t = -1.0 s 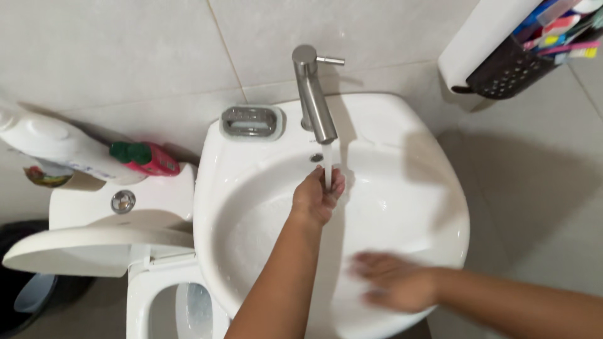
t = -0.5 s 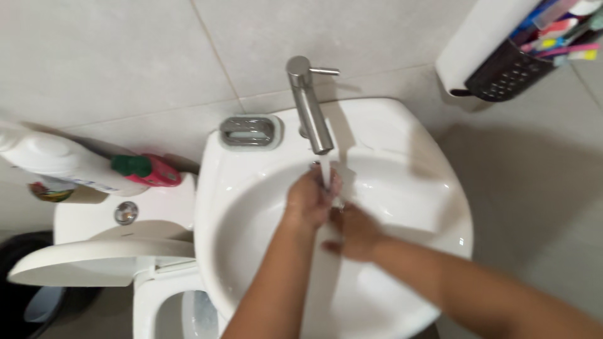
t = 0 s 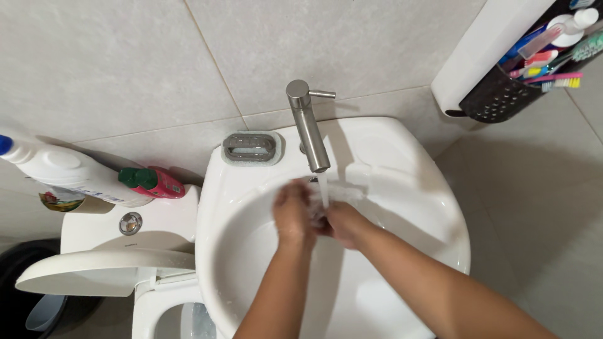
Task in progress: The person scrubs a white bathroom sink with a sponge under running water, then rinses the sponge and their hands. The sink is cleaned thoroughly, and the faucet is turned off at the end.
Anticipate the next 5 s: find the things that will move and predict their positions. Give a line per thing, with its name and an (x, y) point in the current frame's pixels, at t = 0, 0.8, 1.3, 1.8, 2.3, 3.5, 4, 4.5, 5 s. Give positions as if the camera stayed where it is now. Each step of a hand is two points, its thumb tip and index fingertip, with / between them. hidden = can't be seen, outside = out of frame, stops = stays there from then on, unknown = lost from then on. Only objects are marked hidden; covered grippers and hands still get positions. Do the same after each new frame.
steel faucet lever handle: (315, 92) (289, 85) (291, 85) (297, 99) stops
left hand: (294, 187)/(302, 184) (318, 191)/(321, 187) (320, 168)/(327, 178) (314, 212)/(320, 212) (303, 232)/(302, 242) (298, 286)/(291, 248) (293, 282)/(290, 264) (273, 270)/(258, 222) (277, 268)/(262, 226)
right hand: (320, 208)/(312, 210) (279, 100)/(303, 75) (279, 96)/(300, 74) (318, 216)/(311, 205) (313, 268)/(286, 238) (308, 304)/(298, 246) (312, 273)/(325, 262) (296, 276)/(315, 223) (305, 272)/(313, 227)

